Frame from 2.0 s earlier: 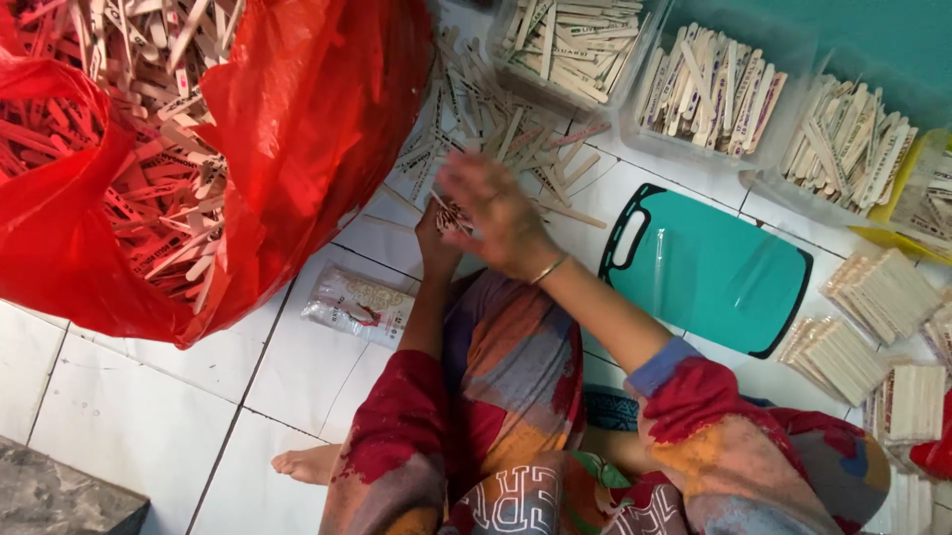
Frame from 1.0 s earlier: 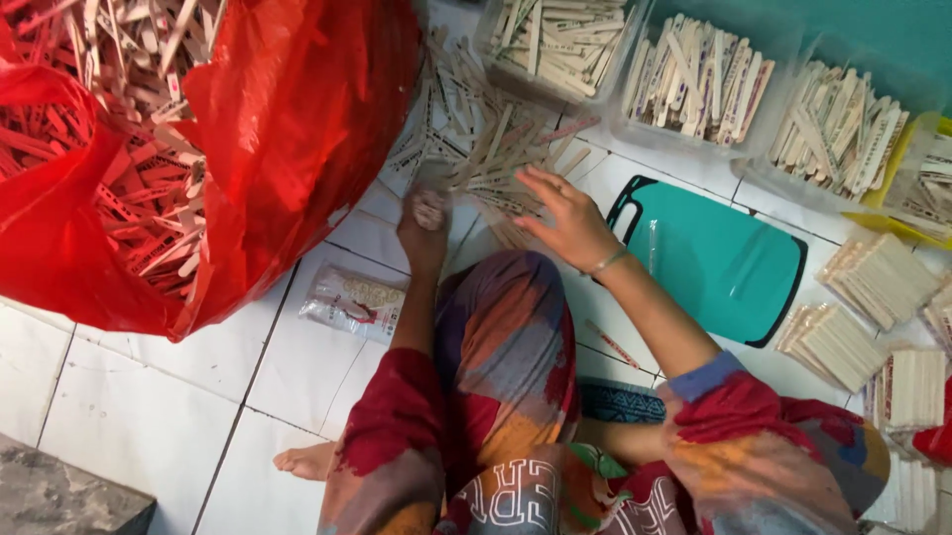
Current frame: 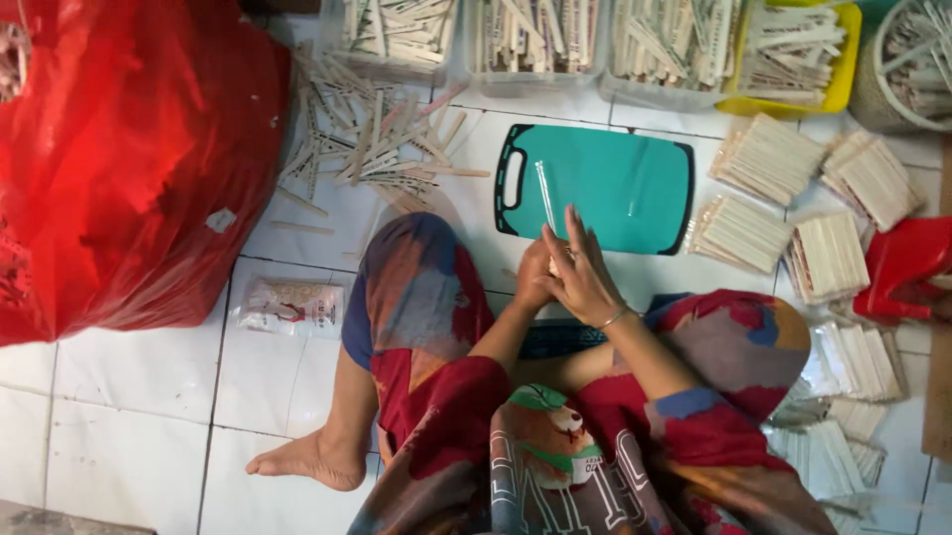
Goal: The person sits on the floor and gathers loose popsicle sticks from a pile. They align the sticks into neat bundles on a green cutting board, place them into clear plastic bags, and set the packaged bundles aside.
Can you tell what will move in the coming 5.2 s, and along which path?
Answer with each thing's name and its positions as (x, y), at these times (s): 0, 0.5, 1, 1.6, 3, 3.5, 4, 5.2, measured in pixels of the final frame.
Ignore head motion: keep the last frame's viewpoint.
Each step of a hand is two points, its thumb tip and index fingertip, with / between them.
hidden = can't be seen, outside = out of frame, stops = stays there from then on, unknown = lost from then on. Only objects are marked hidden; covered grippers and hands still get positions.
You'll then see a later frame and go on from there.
bundle of wooden popsicle sticks: (558, 263) (521, 238) (533, 255) (541, 254) stops
left hand: (571, 266)/(568, 255) (535, 225)/(519, 213) (561, 249)/(541, 238) (563, 244)/(545, 237) (565, 240)/(545, 236) (560, 240)/(540, 235) (564, 242)/(542, 235) (554, 236)/(535, 236)
right hand: (536, 275)/(545, 229) (563, 248)/(559, 220) (554, 257)/(552, 243) (556, 251)/(561, 238) (555, 251)/(564, 239) (557, 245)/(562, 235) (557, 249)/(563, 232) (550, 245)/(562, 220)

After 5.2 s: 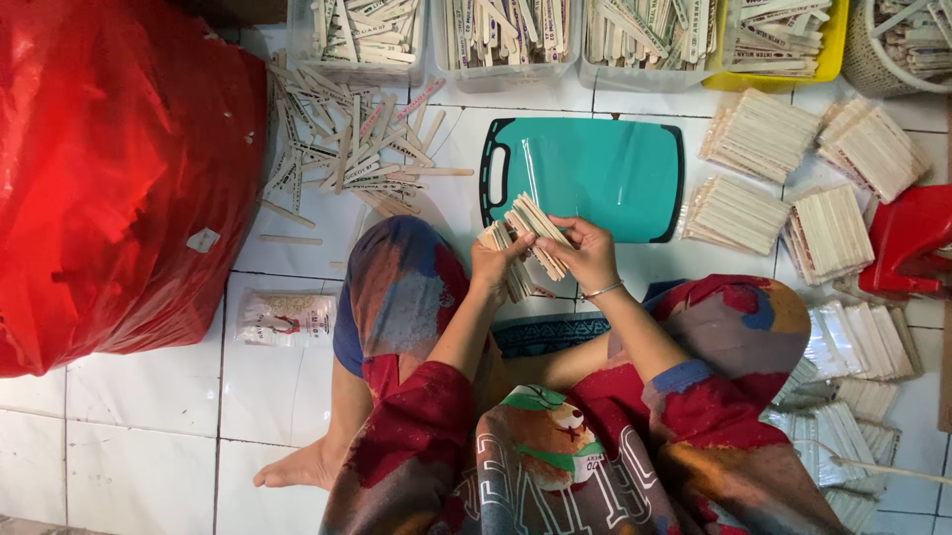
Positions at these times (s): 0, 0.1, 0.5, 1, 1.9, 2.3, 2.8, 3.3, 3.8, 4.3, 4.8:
left hand: (538, 232)/(519, 234) (538, 230)/(519, 229) (531, 228)/(517, 229) (519, 224)/(497, 202) (517, 222)/(515, 220) (525, 225)/(524, 231) (536, 232)/(527, 238) (542, 237)/(532, 236) (544, 232)/(528, 226) (538, 233)/(528, 235) (540, 235)/(528, 238)

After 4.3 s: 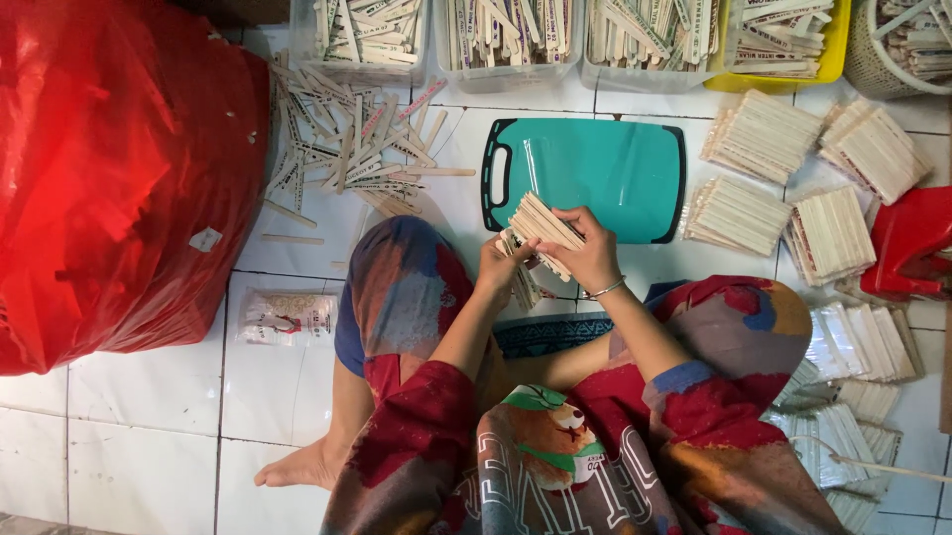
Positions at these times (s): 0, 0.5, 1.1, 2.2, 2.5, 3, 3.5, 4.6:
left hand: (540, 234)/(529, 236) (542, 236)/(529, 239) (508, 216)/(519, 231) (538, 238)/(533, 239) stops
right hand: (537, 248)/(553, 210) (537, 253)/(555, 209) (524, 261)/(551, 210) (534, 254)/(559, 200) (539, 248)/(567, 194) (535, 255)/(554, 208) (539, 251)/(567, 198) (537, 250)/(576, 195)

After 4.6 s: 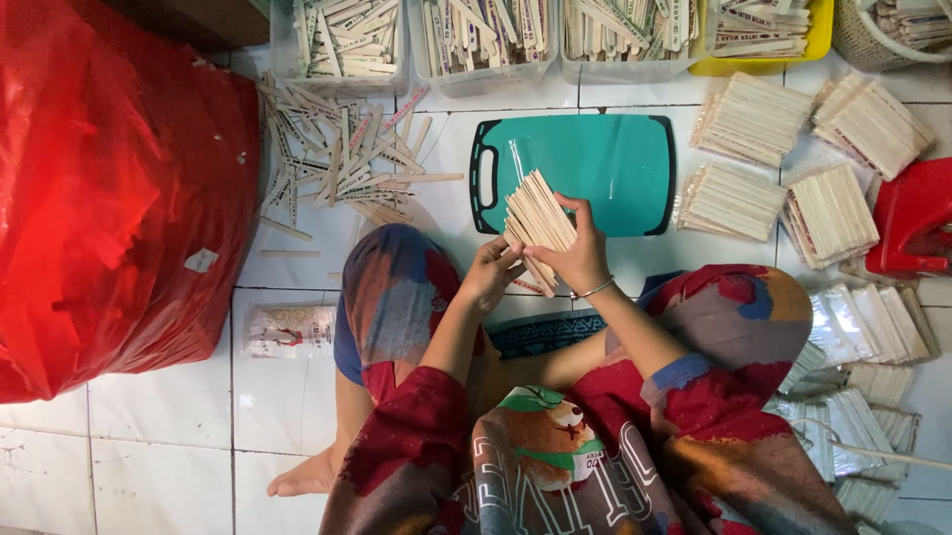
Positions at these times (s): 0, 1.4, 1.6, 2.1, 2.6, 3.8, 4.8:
bundle of wooden popsicle sticks: (538, 223) (537, 230) (542, 222) (534, 198) (546, 200) (579, 165) (578, 166)
clear plastic bag: (540, 160) (540, 160) (540, 160) (540, 160) (540, 160) (518, 177) (503, 168)
left hand: (523, 239)/(531, 231) (525, 219)/(519, 202) (530, 192)/(533, 192) (544, 187)/(513, 178) (549, 233)/(555, 168) (510, 237)/(527, 212) (511, 199)/(509, 202)
right hand: (524, 251)/(560, 194) (537, 257)/(543, 199) (544, 246)/(545, 192) (553, 227)/(546, 188) (561, 226)/(550, 168) (583, 204)/(595, 151) (578, 201)/(596, 153)

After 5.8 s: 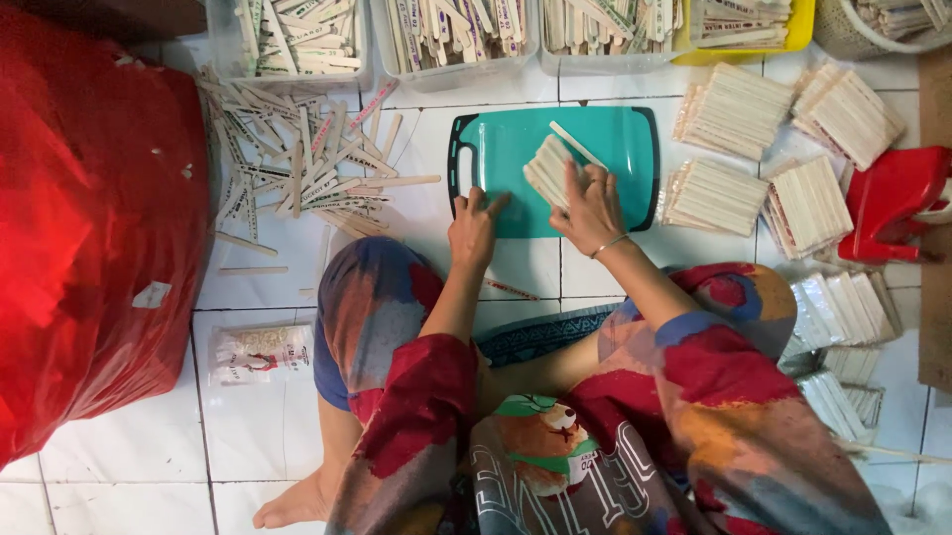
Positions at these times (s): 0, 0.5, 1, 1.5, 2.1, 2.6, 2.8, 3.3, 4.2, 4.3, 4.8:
bundle of wooden popsicle sticks: (555, 174) (537, 241) (549, 222) (548, 205) (531, 189) (528, 194) (522, 194) (494, 198) (511, 187) stops
clear plastic bag: (498, 171) (503, 167) (501, 177) (500, 191) (491, 175) (486, 185) (479, 183) (494, 198) (517, 187) stops
left hand: (488, 220)/(507, 198) (504, 210)/(504, 201) (504, 216)/(503, 206) (508, 224)/(520, 204) (500, 210)/(519, 193) (521, 224)/(522, 173) (517, 225)/(518, 174) (536, 198)/(533, 178) (539, 215)/(538, 170) (539, 215)/(538, 171) (507, 184)/(504, 155)
right hand: (556, 211)/(568, 161) (550, 276)/(538, 223) (552, 260)/(553, 208) (548, 238)/(553, 189) (537, 223)/(533, 174) (538, 226)/(534, 175) (531, 223)/(527, 170) (537, 197)/(539, 188) (567, 179)/(562, 180) (562, 183)/(558, 183) (570, 175)/(568, 173)

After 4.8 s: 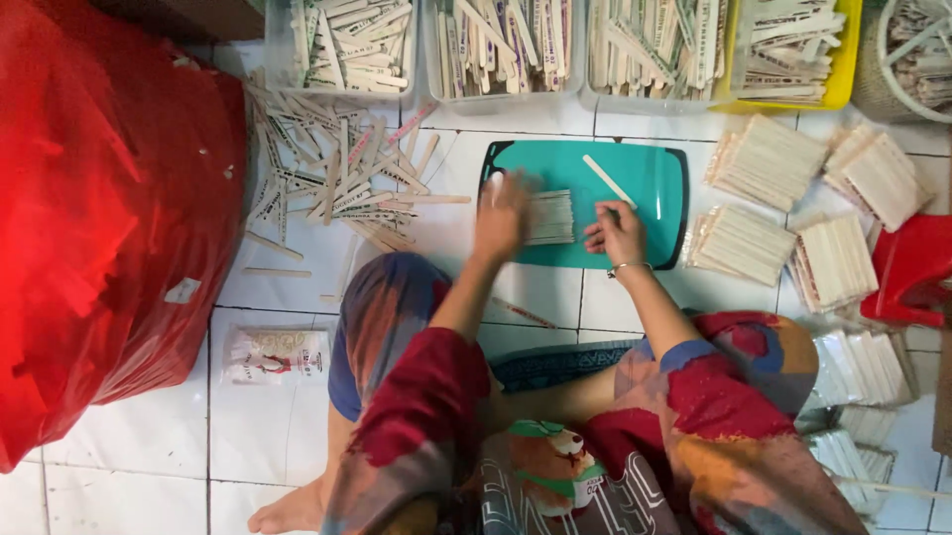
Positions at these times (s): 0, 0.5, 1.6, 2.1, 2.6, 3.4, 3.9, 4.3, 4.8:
small bunch of green-printed sticks: hidden hidden (367, 28) (494, 96) (530, 157) stops
green-printed popsicle stick: hidden hidden hidden hidden hidden (592, 173) (609, 214) (571, 230) hidden
left hand: (535, 209)/(535, 181) (362, 67)/(371, 11) (370, 39)/(376, 34) (501, 102)/(512, 104) (555, 239)/(556, 182) (542, 240)/(546, 196) (541, 234)/(543, 192) (548, 236)/(546, 192) (557, 247)/(556, 202)
right hand: (599, 206)/(596, 203) (599, 206)/(595, 209) (597, 205)/(593, 209) (596, 205)/(592, 208) (624, 190)/(622, 187) (620, 180)/(621, 178) (650, 207)/(646, 204) (597, 226)/(592, 221) (535, 157)/(538, 156)

